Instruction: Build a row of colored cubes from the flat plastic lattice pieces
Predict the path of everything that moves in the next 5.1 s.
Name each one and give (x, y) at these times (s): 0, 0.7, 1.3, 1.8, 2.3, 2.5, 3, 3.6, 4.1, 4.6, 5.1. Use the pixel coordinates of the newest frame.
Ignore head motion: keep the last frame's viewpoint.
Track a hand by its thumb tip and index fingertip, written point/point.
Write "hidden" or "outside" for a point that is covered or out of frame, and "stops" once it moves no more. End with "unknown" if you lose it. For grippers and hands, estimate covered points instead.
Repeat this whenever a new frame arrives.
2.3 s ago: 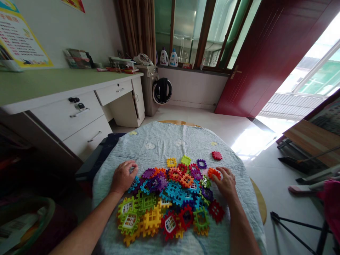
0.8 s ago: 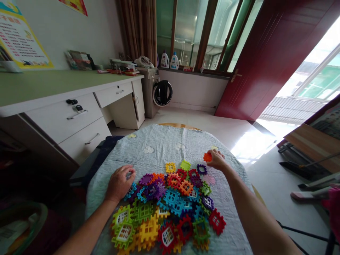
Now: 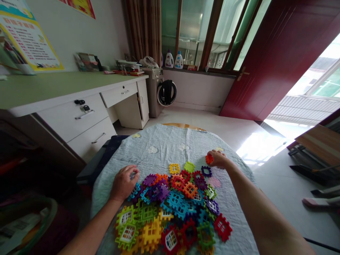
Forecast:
lime solid lattice piece: (189, 167) (189, 167) (189, 167) (189, 167) (189, 169) (191, 172) (187, 184) (189, 182) stops
right hand: (210, 165)/(207, 158) (210, 166)/(206, 157) (225, 169)/(218, 159) (220, 164)/(214, 153) (192, 170)/(185, 163) (198, 171)/(192, 164) (195, 192)/(189, 186) (215, 181)/(214, 177) (212, 199)/(210, 196) (224, 189)/(223, 180) (222, 190)/(220, 186)

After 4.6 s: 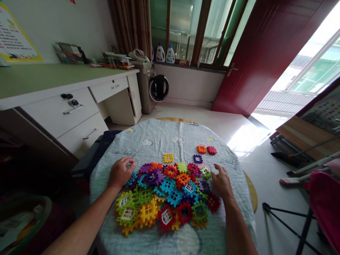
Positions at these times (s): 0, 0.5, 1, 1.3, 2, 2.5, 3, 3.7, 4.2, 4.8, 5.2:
lime solid lattice piece: (182, 167) (182, 167) (182, 167) (182, 167) (182, 167) (182, 166) (207, 165) (215, 169) (215, 170) stops
right hand: (212, 172)/(212, 165) (211, 173)/(210, 171) (206, 176)/(208, 169) (211, 177)/(212, 165) (199, 174)/(198, 167) (184, 172)/(180, 161) (205, 168)/(207, 158) (214, 174)/(215, 162) (211, 172)/(210, 163) (187, 173)/(180, 169) (190, 176)/(181, 168)

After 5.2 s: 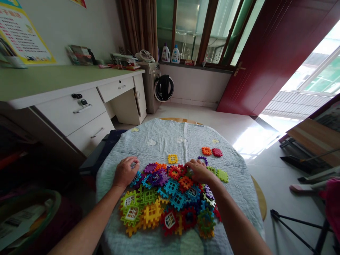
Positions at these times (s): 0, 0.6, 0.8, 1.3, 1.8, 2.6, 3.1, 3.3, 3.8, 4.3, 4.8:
green window lattice piece: (212, 171) (212, 172) (213, 172) (213, 173) (213, 172) (195, 149) stops
green frame lattice piece: (189, 172) (198, 165) (197, 164) (214, 171) (212, 170) (195, 147) (195, 149) stops
right hand: (195, 178)/(185, 169) (201, 170)/(197, 163) (201, 171)/(197, 164) (219, 177)/(214, 169) (213, 177)/(210, 168) (196, 154)/(195, 146) (198, 156)/(193, 149) (198, 150)/(196, 142) (197, 156)/(194, 149) (195, 156)/(192, 148) (205, 179)/(200, 178)

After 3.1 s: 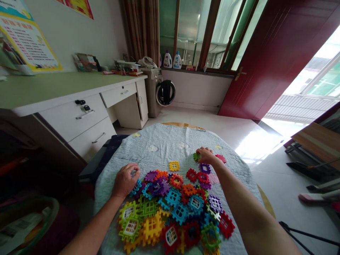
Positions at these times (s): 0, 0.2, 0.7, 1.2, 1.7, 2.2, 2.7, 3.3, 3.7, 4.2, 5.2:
dark purple window lattice piece: (215, 203) (215, 203) (215, 203) (215, 203) (215, 203) hidden hidden (216, 203) (220, 207) (214, 198) (207, 183)
red frame lattice piece: (203, 178) (203, 178) (203, 178) (203, 178) (205, 182) (211, 188) (226, 194) hidden hidden hidden (224, 196)
right hand: (200, 163)/(195, 155) (200, 157)/(198, 148) (200, 162)/(196, 155) (197, 163)/(194, 155) (208, 188)/(203, 188) (213, 197)/(207, 183) (224, 200)/(220, 187) (218, 211)/(208, 195) (220, 212)/(217, 207) (216, 196)/(214, 200) (212, 180)/(209, 177)

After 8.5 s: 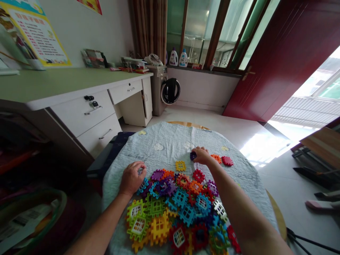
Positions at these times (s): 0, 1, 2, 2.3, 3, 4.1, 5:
red window lattice piece: (199, 176) (199, 176) (199, 176) (199, 176) (197, 180) (212, 185) (235, 191)
right hand: (195, 161)/(191, 154) (195, 161)/(193, 155) (196, 180)/(194, 172) (212, 185)/(209, 175) (206, 185)/(199, 175) (210, 185)/(205, 179) (239, 189)/(236, 185)

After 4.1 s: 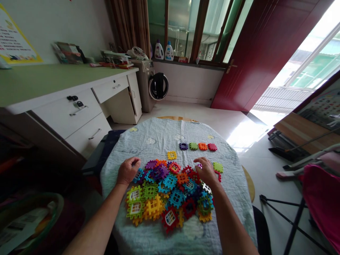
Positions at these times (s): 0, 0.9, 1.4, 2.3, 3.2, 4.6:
red frame lattice piece: (218, 176) (218, 176) (216, 176) (214, 177) (215, 148) (214, 147)
red window lattice piece: (199, 167) (216, 169) (216, 174) (214, 174) (215, 146) (214, 146)
right hand: (197, 168)/(193, 163) (219, 167)/(217, 165) (216, 177)/(213, 173) (214, 181)/(212, 174) (215, 152)/(213, 145) (223, 210)/(220, 198)

